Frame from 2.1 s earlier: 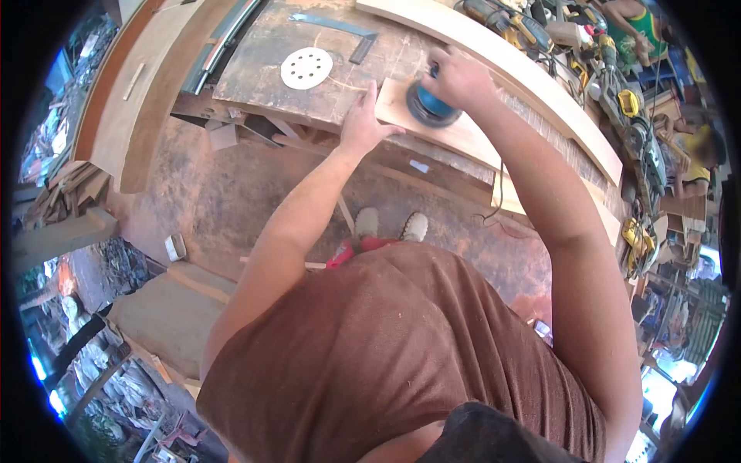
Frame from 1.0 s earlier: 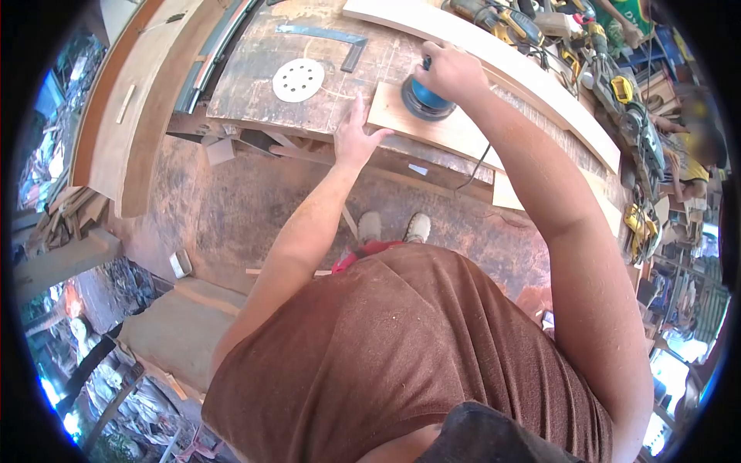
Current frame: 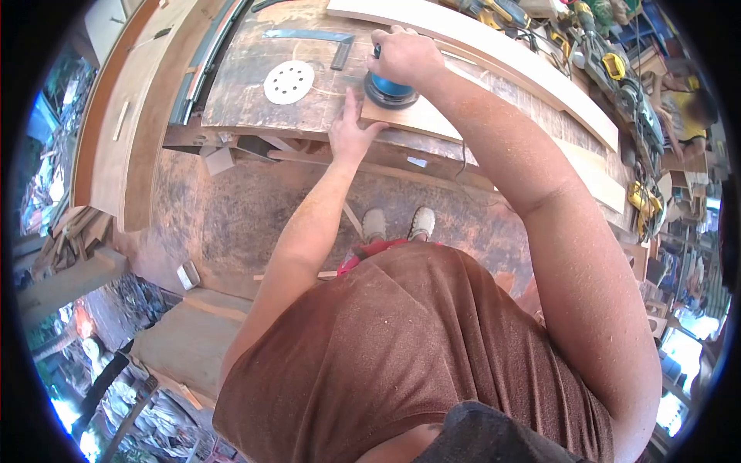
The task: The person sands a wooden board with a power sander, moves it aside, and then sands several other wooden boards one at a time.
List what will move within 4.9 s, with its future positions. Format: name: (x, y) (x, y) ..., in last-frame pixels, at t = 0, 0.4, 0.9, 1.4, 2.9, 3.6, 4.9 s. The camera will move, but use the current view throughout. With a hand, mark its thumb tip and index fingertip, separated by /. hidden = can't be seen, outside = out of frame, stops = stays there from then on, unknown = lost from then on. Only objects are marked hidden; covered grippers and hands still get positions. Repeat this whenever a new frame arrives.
blue and black orbital sander: (391, 84) (430, 90) (473, 102) (520, 121) (393, 62) (494, 103) (554, 136)
left hand: (388, 122)/(347, 84) (387, 121)/(352, 86) (385, 123)/(357, 91) (383, 124)/(365, 94) (415, 92)/(405, 58) (505, 128)/(491, 95) (564, 155)/(549, 123)
right hand: (374, 54)/(379, 39) (421, 57)/(426, 40) (471, 69)/(479, 59) (526, 93)/(534, 87) (395, 61)/(396, 47) (506, 199)/(498, 191) (553, 117)/(555, 101)

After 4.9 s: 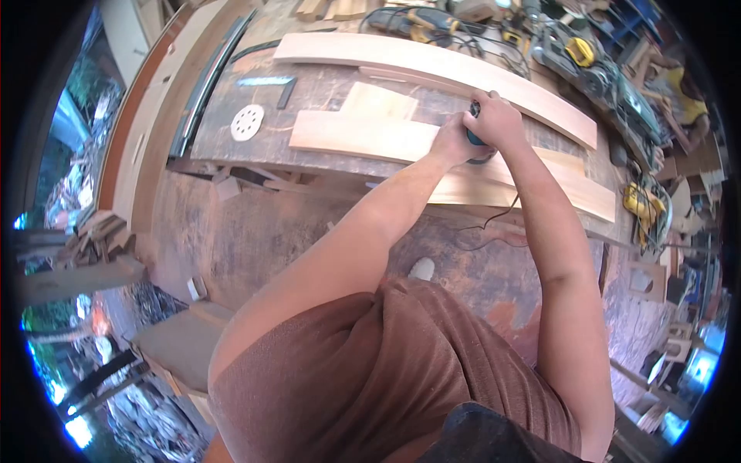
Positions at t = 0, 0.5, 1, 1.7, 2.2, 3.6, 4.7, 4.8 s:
blue and black orbital sander: (478, 134) (380, 119) (301, 113) (396, 116) (487, 140) (347, 130) (394, 130) (420, 133)
left hand: (493, 153)/(476, 122) (399, 131)/(374, 105) (321, 115)/(302, 101) (416, 127)/(397, 104) (409, 127)/(404, 116) (299, 145)/(287, 128) (344, 101)/(340, 82) (362, 101)/(359, 83)
right hand: (468, 113)/(474, 95) (358, 102)/(365, 83) (275, 102)/(277, 85) (379, 96)/(385, 77) (489, 115)/(496, 100) (336, 116)/(339, 99) (389, 114)/(403, 94) (420, 114)/(433, 93)

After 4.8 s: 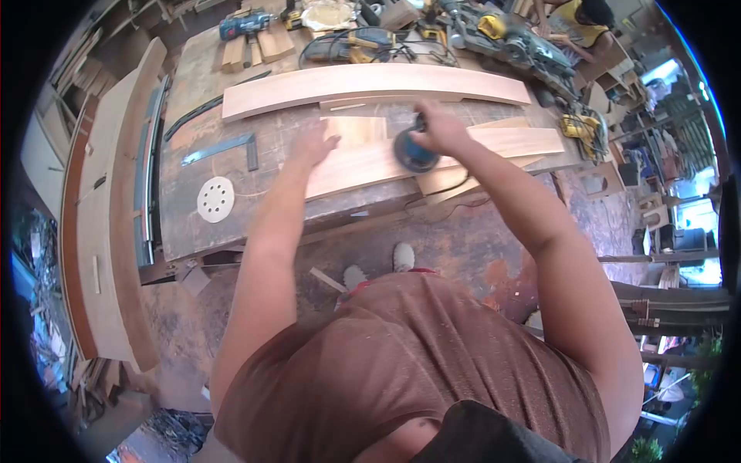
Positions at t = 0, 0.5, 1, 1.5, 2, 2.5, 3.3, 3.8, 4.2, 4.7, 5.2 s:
blue and black orbital sander: (417, 147) (454, 144) (435, 146) (335, 186) (286, 177) (287, 183) (306, 195) (306, 188) (369, 170) (300, 193) (314, 177)
left hand: (336, 136)/(323, 119) (346, 129)/(335, 125) (319, 212)/(291, 173) (300, 205)/(279, 191) (293, 205)/(280, 194) (292, 205)/(280, 194) (291, 204)/(281, 193) (291, 204)/(281, 193) (291, 209)/(282, 195) (289, 212)/(282, 197) (336, 174)/(315, 153)
right hand: (412, 130)/(416, 108) (448, 130)/(454, 105) (434, 131)/(437, 109) (326, 171)/(311, 142) (265, 159)/(255, 138) (265, 164)/(255, 144) (297, 182)/(289, 164) (290, 173)/(287, 156) (363, 150)/(360, 134) (279, 174)/(272, 157) (296, 166)/(289, 150)

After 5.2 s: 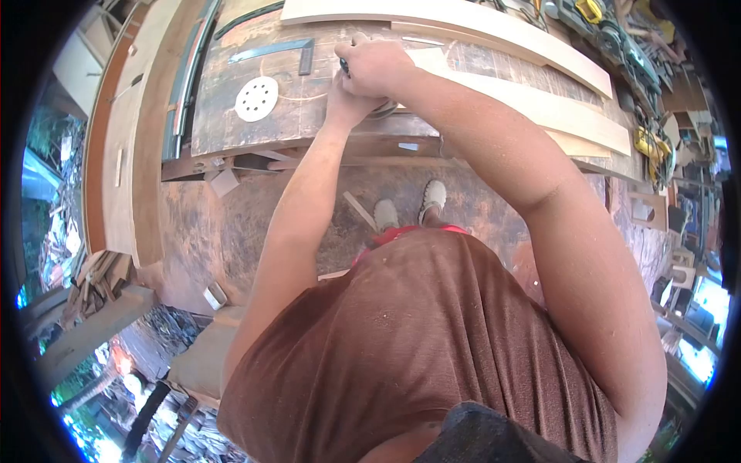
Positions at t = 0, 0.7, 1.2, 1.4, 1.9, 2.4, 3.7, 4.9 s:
blue and black orbital sander: (368, 90) (497, 96) (462, 98) (404, 91) (352, 77) (492, 96) (453, 79) (542, 101)
left hand: (394, 93)/(376, 67) (510, 109)/(493, 79) (475, 104)/(461, 78) (423, 90)/(408, 67) (376, 79)/(362, 56) (502, 104)/(498, 83) (464, 91)/(458, 64) (546, 112)/(542, 90)
right hand: (352, 73)/(347, 56) (491, 78)/(492, 55) (452, 75)/(451, 55) (387, 71)/(387, 50) (347, 68)/(339, 51) (488, 77)/(494, 52) (462, 68)/(456, 52) (545, 89)/(546, 69)

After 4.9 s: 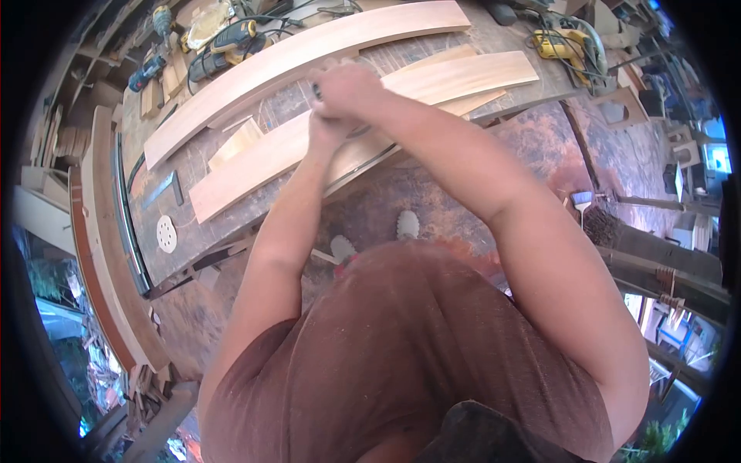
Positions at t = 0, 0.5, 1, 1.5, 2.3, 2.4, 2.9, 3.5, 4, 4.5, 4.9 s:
blue and black orbital sander: (340, 109) (427, 77) (336, 119) (222, 191) (225, 176) (238, 170) (203, 206) (184, 221) (193, 215) (237, 182) (298, 146)
left hand: (363, 111)/(349, 90) (441, 88)/(419, 67) (361, 124)/(330, 102) (243, 181)/(220, 171) (244, 170)/(226, 158) (257, 168)/(236, 154) (223, 224)/(179, 227) (219, 241)/(180, 229) (221, 240)/(182, 227) (214, 207)/(188, 201) (273, 149)/(256, 132)
right hand: (318, 104)/(315, 79) (410, 61)/(408, 40) (314, 110)/(307, 90) (198, 199)/(191, 181) (203, 182)/(197, 163) (215, 172)/(207, 154) (183, 205)/(177, 191) (165, 220)/(158, 206) (174, 212)/(167, 195) (216, 173)/(210, 153) (276, 131)/(272, 107)

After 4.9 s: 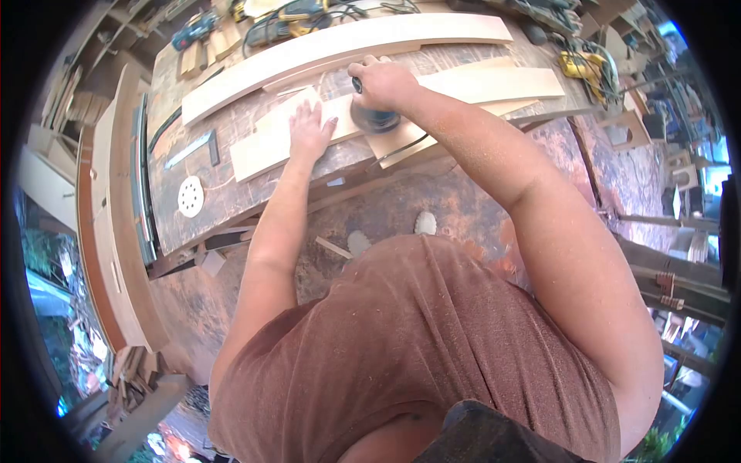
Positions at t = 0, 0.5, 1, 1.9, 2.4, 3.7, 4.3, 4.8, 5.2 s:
blue and black orbital sander: (375, 110) (443, 93) (515, 86) (561, 81) (552, 66) (324, 99) (225, 143) (232, 150) (239, 154)
left hand: (336, 116)/(317, 99) (464, 203)/(465, 185) (407, 94)/(391, 74) (402, 91)/(391, 77) (403, 90)/(391, 78) (349, 103)/(307, 82) (244, 137)/(216, 138) (254, 144)/(224, 140) (258, 146)/(229, 142)
right hand: (357, 92)/(355, 71) (434, 73)/(434, 52) (513, 65)/(514, 47) (564, 62)/(565, 50) (553, 46)/(554, 35) (304, 94)/(296, 78) (202, 150)/(195, 135) (209, 153)/(201, 138) (213, 158)/(204, 142)

